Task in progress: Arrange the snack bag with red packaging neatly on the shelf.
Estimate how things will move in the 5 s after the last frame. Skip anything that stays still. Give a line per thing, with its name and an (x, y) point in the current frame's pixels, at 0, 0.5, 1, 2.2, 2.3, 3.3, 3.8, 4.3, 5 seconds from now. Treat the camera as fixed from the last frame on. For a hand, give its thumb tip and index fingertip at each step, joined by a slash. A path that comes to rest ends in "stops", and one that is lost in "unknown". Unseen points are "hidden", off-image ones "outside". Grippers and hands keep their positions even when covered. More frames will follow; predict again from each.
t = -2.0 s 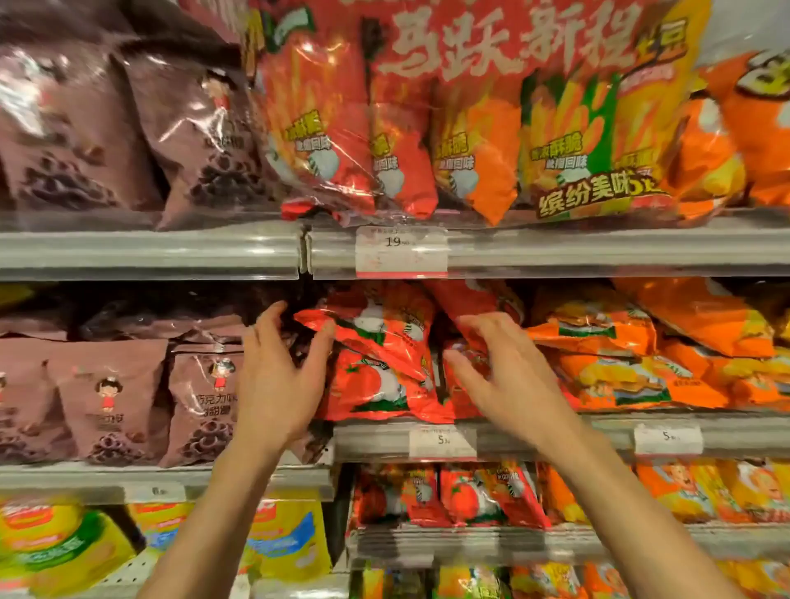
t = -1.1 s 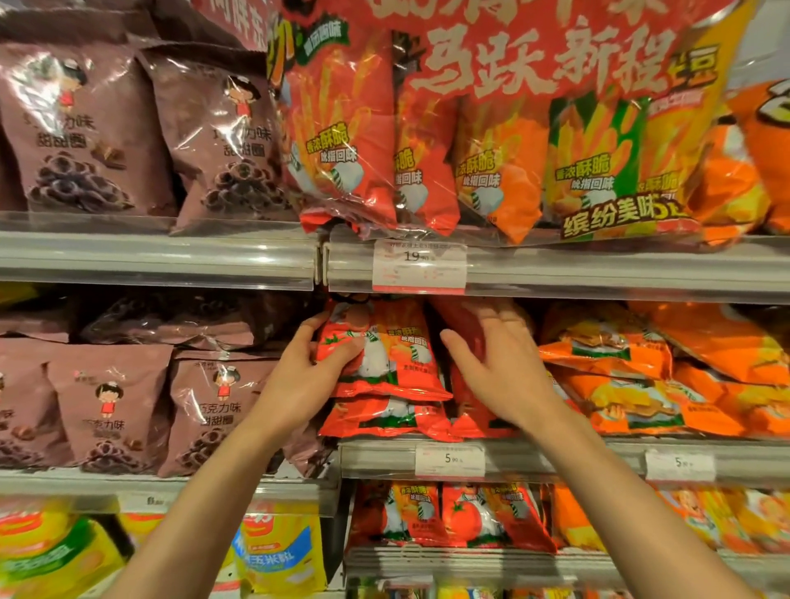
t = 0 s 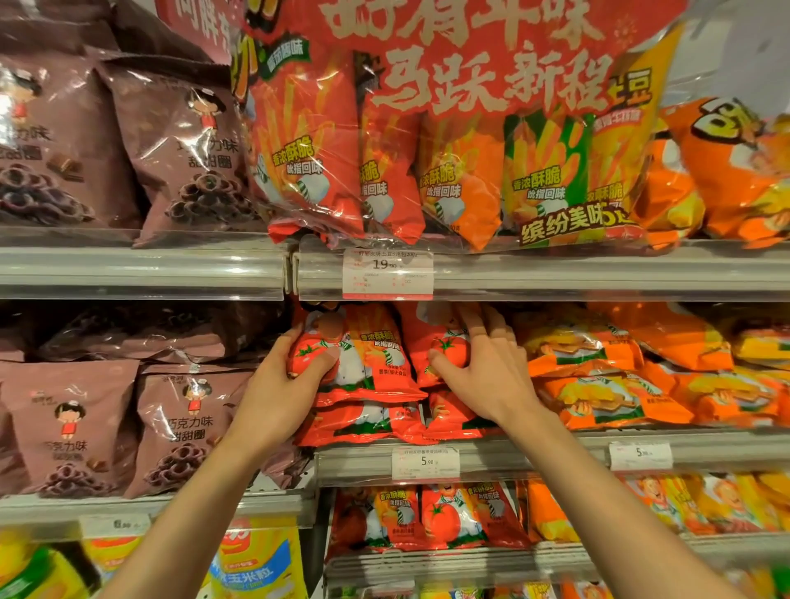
red snack bag: (358, 354) (361, 353) (355, 365) (237, 398) (235, 399) (235, 399) (239, 398) (338, 376) (356, 371)
red snack bag: (363, 422) (363, 422) (363, 422) (353, 399) (355, 395) (349, 352) (355, 351) hidden hidden
red snack bag: (441, 340) (470, 345) (490, 340) stops
left hand: (332, 345)/(302, 320) (337, 343)/(308, 315) (334, 356)/(306, 322) (198, 380)/(188, 362) (193, 376)/(182, 356) (193, 380)/(177, 358) (198, 383)/(183, 361) (311, 358)/(283, 334) (338, 358)/(321, 328)
right hand: (432, 351)/(465, 315) (445, 345)/(473, 327) (413, 348)/(426, 334) (339, 360)/(391, 351) (326, 360)/(390, 348) (344, 350)/(386, 360) (371, 345)/(400, 339) (370, 345)/(377, 349) (384, 345)/(404, 323)

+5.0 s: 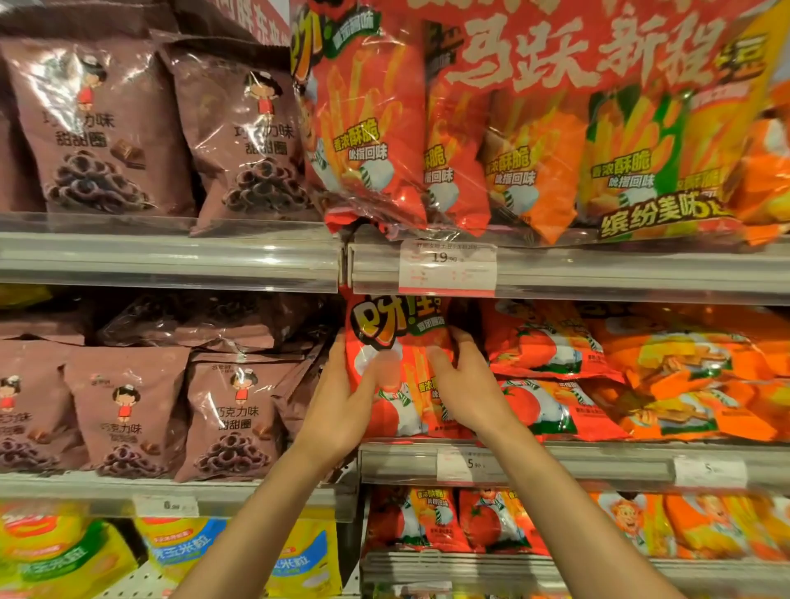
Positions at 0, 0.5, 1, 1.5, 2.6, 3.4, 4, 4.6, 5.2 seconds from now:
red snack bag: (543, 342) (543, 342) (543, 342) (543, 342) (545, 369) (457, 386) (435, 388) (436, 385) (480, 379)
red snack bag: (555, 410) (555, 410) (555, 410) (555, 410) (555, 410) (532, 402) (503, 354) (496, 343) hidden
left hand: (386, 354)/(368, 322) (341, 423)/(341, 399) (441, 466)/(443, 454) (506, 392)/(497, 379) (547, 378)/(498, 323) (453, 372)/(415, 318) (426, 369)/(392, 313) (426, 370)/(392, 314) (485, 369)/(435, 315)
right hand: (431, 342)/(451, 319) (477, 418)/(467, 410) (612, 473)/(600, 475) (657, 421)/(649, 421) (584, 339)/(598, 320) (499, 353)/(536, 344) (494, 347)/(524, 336) (485, 337)/(514, 328) (508, 348)/(500, 343)

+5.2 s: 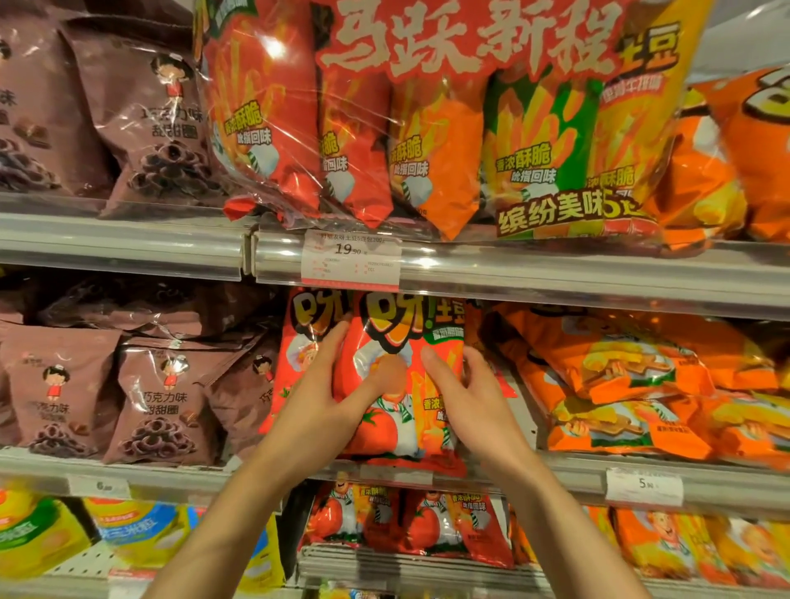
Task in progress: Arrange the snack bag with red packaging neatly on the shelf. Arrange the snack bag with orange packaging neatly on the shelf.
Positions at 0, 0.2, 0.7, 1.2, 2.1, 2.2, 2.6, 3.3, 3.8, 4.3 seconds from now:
red snack bag: (401, 377) (434, 372) (443, 365) stops
orange snack bag: (617, 361) (617, 361) (617, 361) (617, 361) (617, 361) (617, 361) (617, 361) (591, 375) (592, 384) (586, 380)
orange snack bag: (728, 354) (728, 354) (728, 354) (728, 354) (728, 354) (728, 354) (728, 354) (728, 354) (690, 345) (676, 357)
left hand: (389, 366)/(355, 309) (364, 353)/(348, 321) (358, 385)/(338, 340) (351, 391)/(338, 347) (517, 479)/(522, 468) (537, 475)/(554, 462) (634, 379)/(585, 358) (587, 364)/(544, 334) (599, 355)/(535, 308) (594, 351)/(524, 310)
right hand: (425, 346)/(430, 342) (454, 335)/(465, 329) (427, 368)/(476, 323) (436, 380)/(478, 336) (671, 509)/(663, 518) (692, 499)/(686, 511) (755, 458)/(756, 481) (658, 352)/(655, 337) (705, 359)/(734, 347) (681, 363)/(692, 336)

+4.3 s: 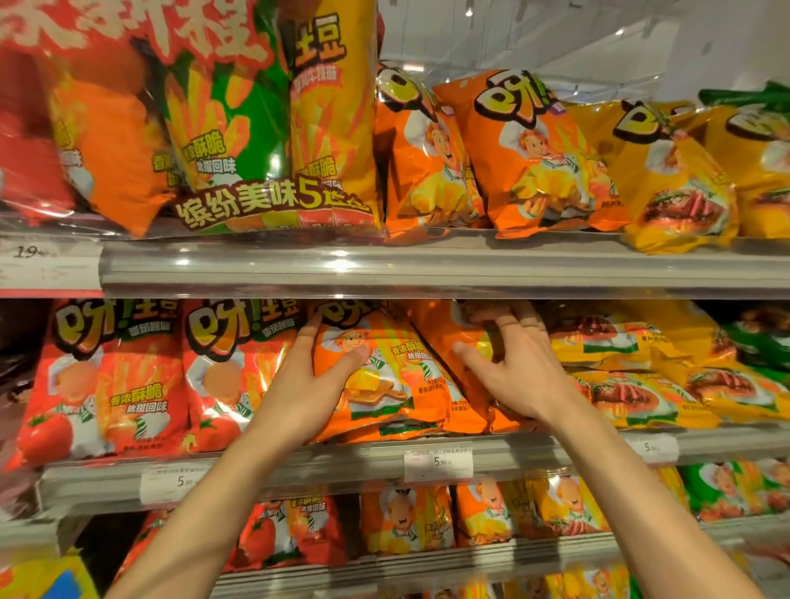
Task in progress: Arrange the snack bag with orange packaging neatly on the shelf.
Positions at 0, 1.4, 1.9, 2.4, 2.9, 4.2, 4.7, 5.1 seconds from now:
orange snack bag: (377, 371) (358, 392) (260, 403) (253, 397) (257, 396) (371, 373) (372, 368) (377, 365)
orange snack bag: (457, 414) hidden (386, 386) (372, 357) (377, 346) hidden hidden hidden
orange snack bag: (459, 340) (508, 334) stops
left hand: (363, 342)/(317, 306) (342, 357)/(300, 312) (248, 361)/(205, 318) (225, 354)/(191, 310) (235, 358)/(201, 313) (283, 382)/(264, 345) (283, 388)/(264, 343) (260, 416)/(268, 395)
right hand: (457, 345)/(477, 319) (391, 359)/(422, 325) (357, 364)/(417, 341) (367, 347)/(408, 339) (368, 346)/(413, 337) (364, 353)/(398, 323) (344, 367)/(381, 322) (396, 426)/(398, 415)

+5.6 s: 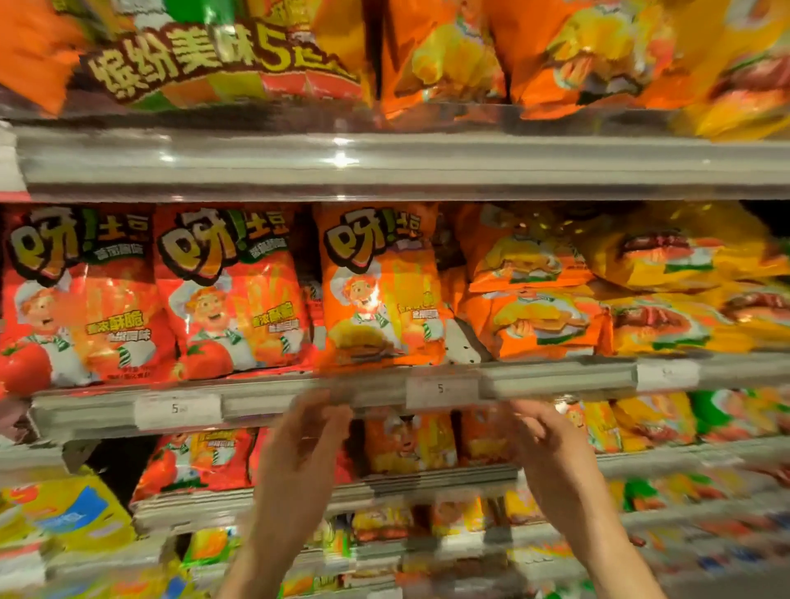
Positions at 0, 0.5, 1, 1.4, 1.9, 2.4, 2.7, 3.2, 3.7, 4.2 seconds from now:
orange snack bag: (521, 251) (521, 251) (521, 251) (524, 252) (528, 289) (526, 302) (461, 307) (387, 316) stops
orange snack bag: (535, 321) (535, 321) (535, 321) (535, 321) (535, 321) (534, 317) (533, 314) (532, 310) (493, 279) (485, 264)
left hand: (346, 407)/(348, 397) (489, 360)/(481, 350) (523, 259)/(480, 227) (524, 242)/(484, 215) (517, 286)/(478, 243) (518, 252)/(471, 222) (439, 269)/(395, 225) (373, 293)/(336, 234) (367, 293)/(323, 230) (378, 291)/(326, 231)
right hand: (485, 410)/(485, 419) (607, 380)/(603, 379) (602, 274)/(592, 263) (592, 262)/(586, 243) (573, 233)/(581, 223) (592, 268)/(604, 226) (544, 245)/(527, 234) (494, 298)/(523, 270) (474, 274)/(505, 274) (463, 251)/(505, 252)

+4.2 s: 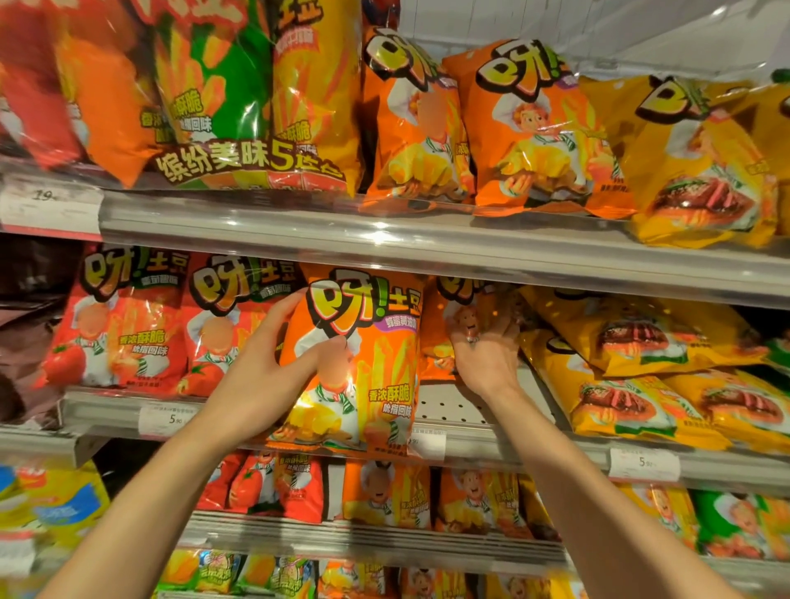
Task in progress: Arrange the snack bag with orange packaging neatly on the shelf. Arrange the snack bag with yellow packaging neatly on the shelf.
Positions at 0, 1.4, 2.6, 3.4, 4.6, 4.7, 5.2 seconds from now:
orange snack bag: (354, 361) (469, 350) (467, 337) stops
yellow snack bag: (636, 336) (636, 336) (636, 336) (636, 336) (627, 358) (620, 363) (615, 373)
yellow snack bag: (722, 333) (722, 333) (722, 333) (722, 333) (722, 333) (722, 333) (702, 334)
left hand: (343, 339)/(316, 284) (389, 352)/(368, 310) (362, 461)/(370, 448) (609, 448)/(597, 443) (631, 347)/(588, 325) (648, 328)/(574, 313) (634, 327)/(579, 285)
right hand: (447, 313)/(493, 319) (442, 343)/(487, 314) (510, 487)/(500, 501) (735, 479)/(720, 483) (677, 329)/(666, 323) (680, 337)/(671, 325) (715, 345)/(737, 340)

